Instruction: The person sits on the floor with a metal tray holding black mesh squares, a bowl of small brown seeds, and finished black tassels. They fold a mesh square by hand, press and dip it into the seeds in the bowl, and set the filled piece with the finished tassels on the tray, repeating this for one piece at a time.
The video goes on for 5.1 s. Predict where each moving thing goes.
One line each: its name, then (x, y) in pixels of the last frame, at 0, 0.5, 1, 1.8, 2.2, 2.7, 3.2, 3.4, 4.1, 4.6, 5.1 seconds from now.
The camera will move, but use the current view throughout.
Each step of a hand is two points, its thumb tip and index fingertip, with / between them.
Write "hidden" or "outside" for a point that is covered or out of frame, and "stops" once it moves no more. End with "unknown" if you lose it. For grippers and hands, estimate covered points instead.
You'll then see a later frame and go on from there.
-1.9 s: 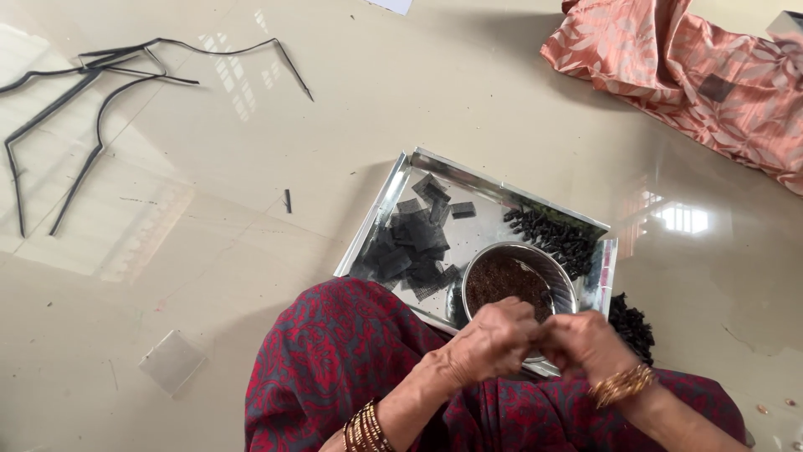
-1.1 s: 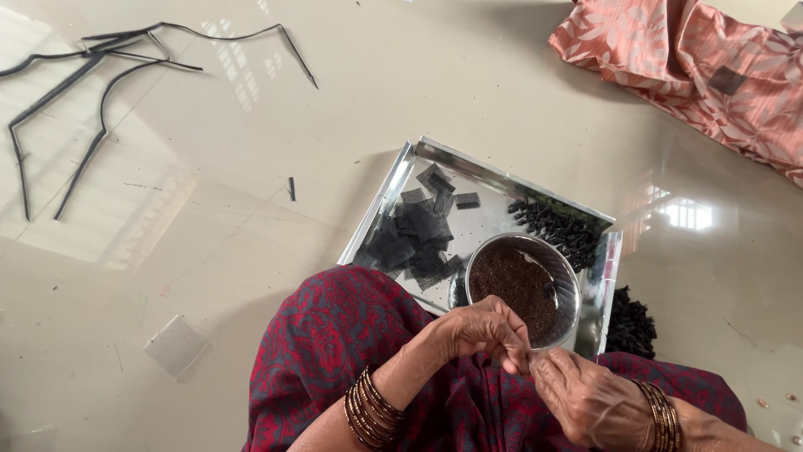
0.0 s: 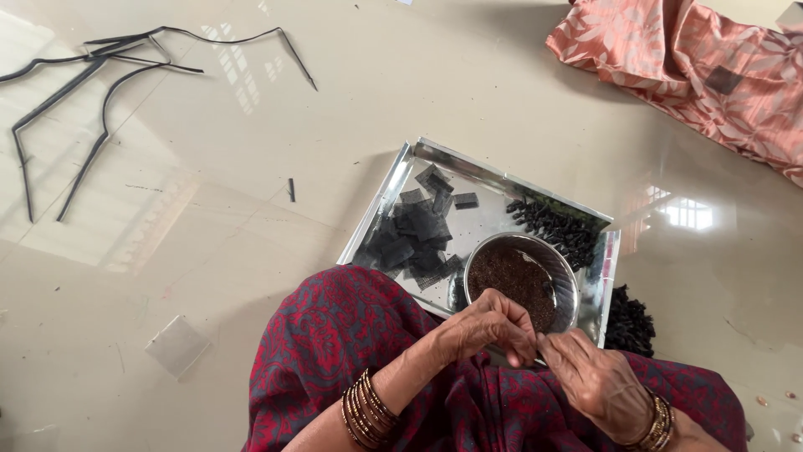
small twisted black mesh tassel: (537, 353) (535, 358) (539, 364) (529, 373) (536, 378) (536, 353) (534, 350) (520, 341) (513, 338) (517, 346) (525, 293)
left hand: (528, 346)/(528, 347) (527, 345)/(532, 341) (528, 372)/(535, 365) (522, 360)/(529, 362) (526, 374)/(531, 371) (521, 368)/(532, 351) (512, 364)/(547, 329) (511, 341)/(524, 318) (507, 337)/(510, 310) (510, 345)/(514, 313) (516, 305)/(529, 276)
right hand: (558, 369)/(545, 336) (560, 376)/(539, 339) (547, 376)/(542, 367) (554, 385)/(536, 352) (565, 411)/(545, 374) (538, 363)/(530, 366) (536, 341)/(532, 357) (524, 345)/(521, 338) (521, 346)/(516, 327) (525, 349)/(522, 342) (530, 287)/(521, 301)

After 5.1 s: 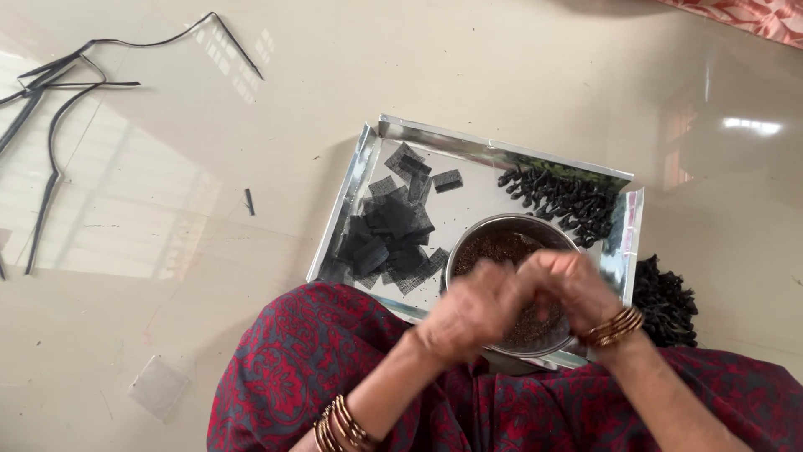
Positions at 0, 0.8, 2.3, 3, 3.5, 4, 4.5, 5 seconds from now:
small twisted black mesh tassel: (524, 279) hidden (591, 243) stops
black mesh square: hidden hidden (399, 261) (419, 249) (416, 235) (412, 247) (468, 263) (481, 283)
left hand: (510, 298)/(522, 264) (425, 257)/(426, 254) (411, 292)/(416, 284) (409, 263)/(409, 231) (398, 244)/(403, 233) (407, 245)/(410, 231) (461, 262)/(459, 246) (479, 275)/(486, 267)
right hand: (531, 270)/(525, 285) (578, 234)/(592, 243) (499, 279)/(507, 284) (489, 321)/(490, 310) (509, 305)/(506, 304) (501, 294)/(503, 297) (520, 276)/(520, 278) (498, 275)/(498, 273)

